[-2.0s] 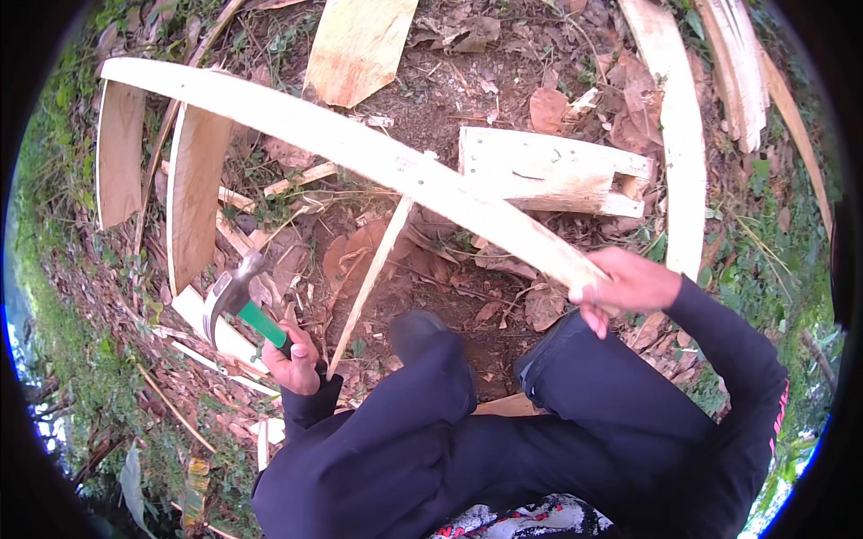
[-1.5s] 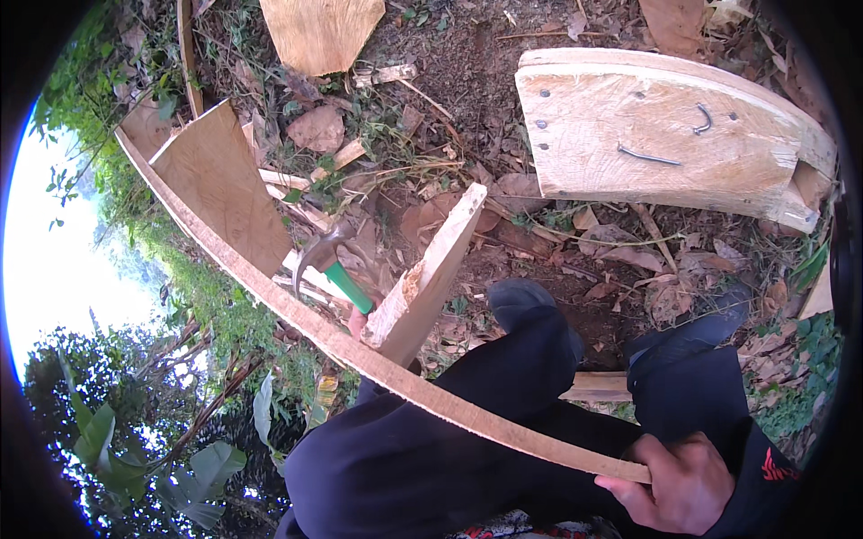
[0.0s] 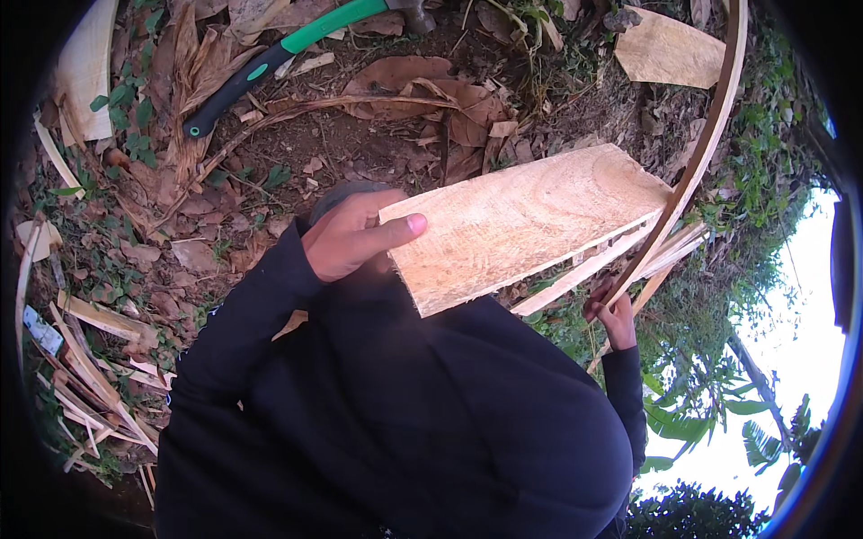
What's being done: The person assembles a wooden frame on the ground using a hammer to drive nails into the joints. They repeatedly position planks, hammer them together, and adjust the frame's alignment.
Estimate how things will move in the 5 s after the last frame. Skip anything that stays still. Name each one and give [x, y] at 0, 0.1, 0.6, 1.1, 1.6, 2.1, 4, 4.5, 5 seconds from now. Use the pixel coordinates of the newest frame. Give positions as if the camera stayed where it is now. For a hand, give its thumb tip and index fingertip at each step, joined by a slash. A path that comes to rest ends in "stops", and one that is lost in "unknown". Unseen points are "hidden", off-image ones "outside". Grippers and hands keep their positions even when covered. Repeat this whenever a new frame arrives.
wooden frame of rail and three planks: [715, 115] [713, 110] [715, 124] hidden hidden hidden outside outside outside
left hand: [425, 217]/[424, 235] [420, 214]/[423, 231] [371, 146]/[393, 172] [320, 133]/[326, 97] unknown
right hand: [595, 306]/[596, 297] [595, 309]/[596, 298] [586, 314]/[590, 309] [721, 498]/[746, 438] unknown

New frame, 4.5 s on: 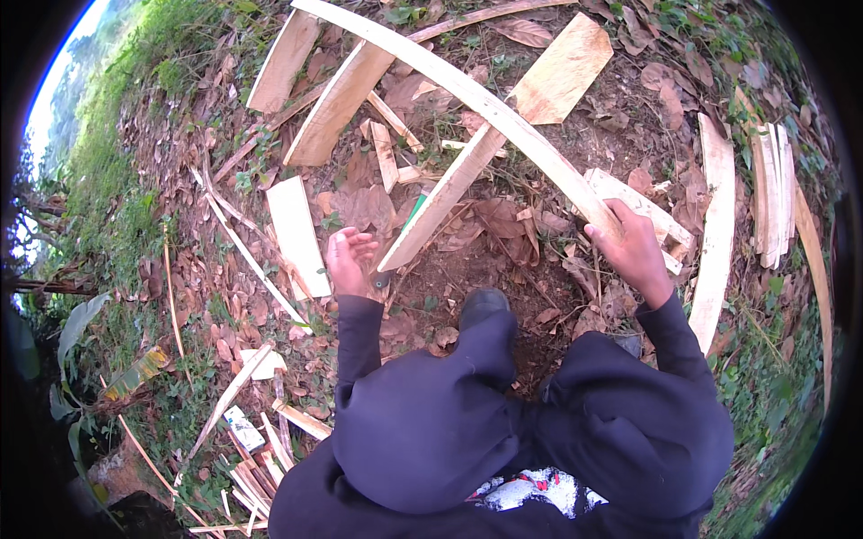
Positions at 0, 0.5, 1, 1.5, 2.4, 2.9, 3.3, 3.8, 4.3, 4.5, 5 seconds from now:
green-handled claw hammer: [415, 209] [415, 209] [415, 236] [415, 263] [431, 244] [376, 287] stops
wooden frame of rail and three planks: [452, 78] [456, 84] [447, 57] [452, 52] [460, 54] [460, 65] [464, 70] [461, 69] [479, 73] [473, 79] [478, 98]
nailed wooden block: [645, 216] [645, 216] [645, 216] [645, 216] [645, 216] [645, 216] [645, 216] [624, 215] [731, 230] [725, 247] [727, 247]
left hand: [366, 237]/[361, 224] [391, 249]/[384, 236] [397, 265]/[375, 250] [414, 303]/[403, 297] [414, 282]/[399, 277] [369, 320]/[350, 304] [421, 244]/[392, 216] [438, 204]/[428, 180] [467, 215]/[459, 198] [470, 223]/[460, 205] [465, 231]/[456, 206]
right hand: [588, 231]/[601, 207] [587, 241]/[601, 210] [607, 202]/[623, 166] [609, 191]/[624, 156] [608, 187]/[622, 154] [601, 199]/[612, 168] [658, 225]/[673, 191] [639, 254]/[658, 199] [723, 268]/[757, 252] [716, 278]/[747, 269] [709, 263]/[739, 253]

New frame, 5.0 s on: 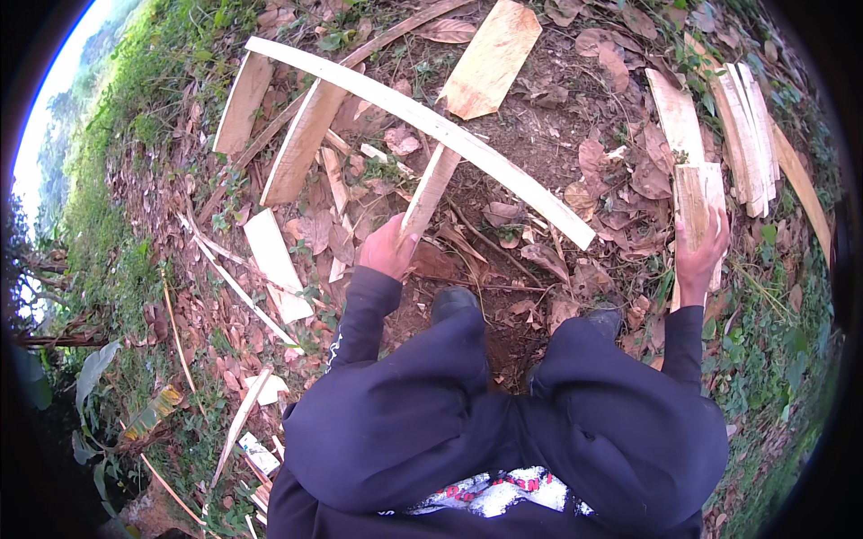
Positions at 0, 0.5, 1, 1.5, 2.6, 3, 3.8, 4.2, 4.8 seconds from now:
wooden frame of rail and three planks: [405, 106] [390, 95] stops
nailed wooden block: [700, 202] [675, 234] stops
wide pale plank with angled end: [275, 265] [275, 265] [275, 265] [271, 251] [227, 288] [211, 275] [141, 319] [277, 189] [441, 171]
long dried leaf stalk: [240, 261] [240, 261] [240, 261] [256, 257] [251, 326] [249, 321] [223, 361] [274, 286] [332, 256]
left hand: [416, 235]/[405, 212] [298, 285]/[284, 277] [297, 294]/[276, 297] [282, 302]/[271, 303] [243, 327]/[234, 317] [224, 319]/[229, 299] [164, 340]/[166, 304] [268, 232]/[289, 213] [397, 246]/[418, 229]
right hand: [683, 224]/[715, 206] [610, 238]/[596, 239] [622, 243]/[608, 244] [638, 233]/[624, 233] [625, 233]/[614, 236] [631, 231]/[620, 232] [685, 160]/[681, 152] [580, 80]/[546, 49] [477, 139]/[447, 46]

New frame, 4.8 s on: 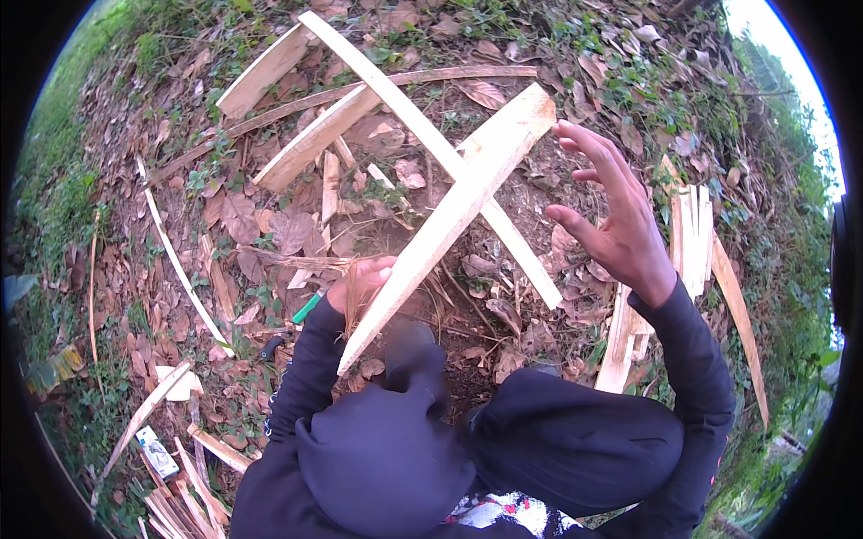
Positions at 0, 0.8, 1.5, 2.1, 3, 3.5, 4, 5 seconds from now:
wide pale plank with angled end: [452, 216] [509, 297] [595, 290] [564, 290] [549, 301] [540, 332] [514, 347] [507, 342]
long dried leaf stalk: [330, 263] [355, 258] stops
left hand: [390, 272]/[406, 262] [331, 278]/[347, 285] [478, 282]/[490, 261] [441, 255]/[454, 267] [439, 279]/[441, 278] [471, 352]/[466, 339] [438, 267]/[490, 293] [424, 256]/[482, 290]
right hand: [554, 208]/[562, 136] [607, 264]/[612, 247] [666, 303]/[686, 284] [677, 252]/[651, 254] [646, 273]/[632, 254] [632, 295]/[623, 277] [593, 313]/[584, 313] [586, 326]/[579, 327]

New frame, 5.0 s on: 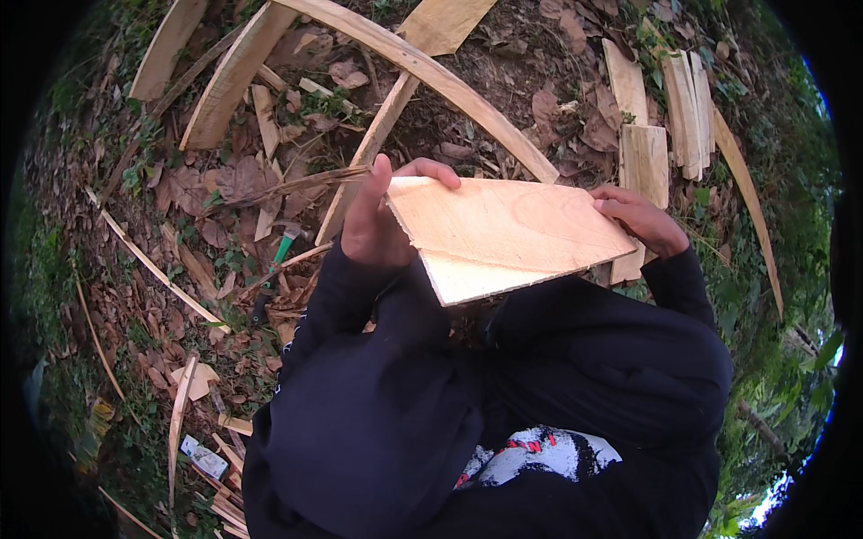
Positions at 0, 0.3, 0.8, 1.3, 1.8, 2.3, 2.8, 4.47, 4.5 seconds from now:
wooden frame of rail and three planks: [357, 27] [357, 27] [357, 27] [357, 27] [357, 27] [357, 27] [362, 34] [382, 4] [384, 4]
wide pale plank with angled end: [506, 236] [528, 282] [544, 256] [516, 232] [518, 235] [476, 238] [472, 219] [527, 166] [527, 166]
left hand: [367, 152]/[456, 176] [421, 223]/[509, 218] [510, 276]/[520, 250] [480, 276]/[494, 203] [445, 268]/[468, 233] [413, 280]/[433, 247] [419, 276]/[437, 241] [503, 232]/[504, 189] [504, 233]/[502, 189]
right hand: [596, 204]/[588, 206] [562, 233]/[545, 232] [610, 199]/[558, 203] [568, 229]/[545, 217] [565, 227]/[560, 212] [573, 186]/[565, 172] [558, 169]/[548, 158] [573, 124]/[562, 115] [573, 125]/[561, 116]

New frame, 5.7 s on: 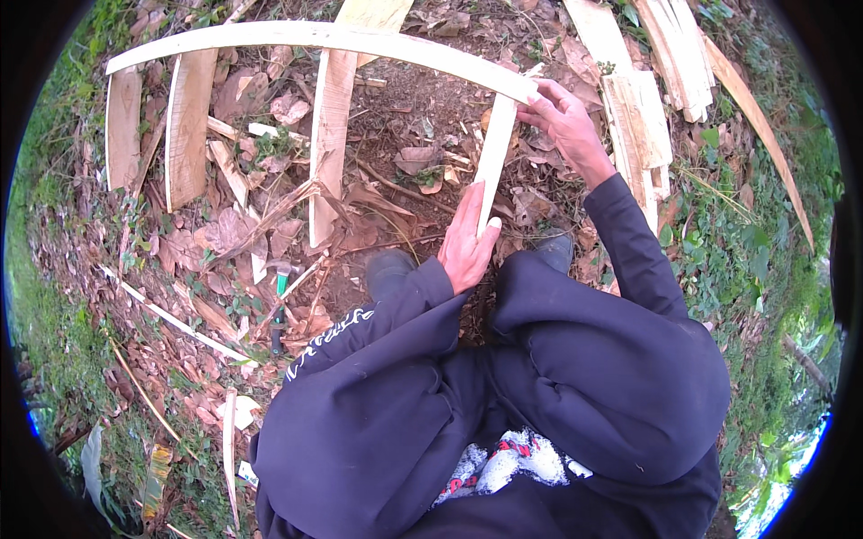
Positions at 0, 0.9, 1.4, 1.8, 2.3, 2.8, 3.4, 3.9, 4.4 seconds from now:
left hand: [495, 223]/[482, 183] [499, 228]/[480, 184] [496, 229]/[479, 185] [467, 229]/[465, 194] [472, 236]/[473, 201] [490, 232]/[484, 194] [498, 236]/[491, 195] stops
right hand: [533, 94]/[522, 86] [537, 93]/[533, 92] [538, 95]/[533, 95] [549, 106]/[537, 100] [554, 145]/[549, 126] [531, 125]/[522, 109] [536, 110]/[538, 87] [536, 103]/[532, 79] [533, 103]/[529, 82]

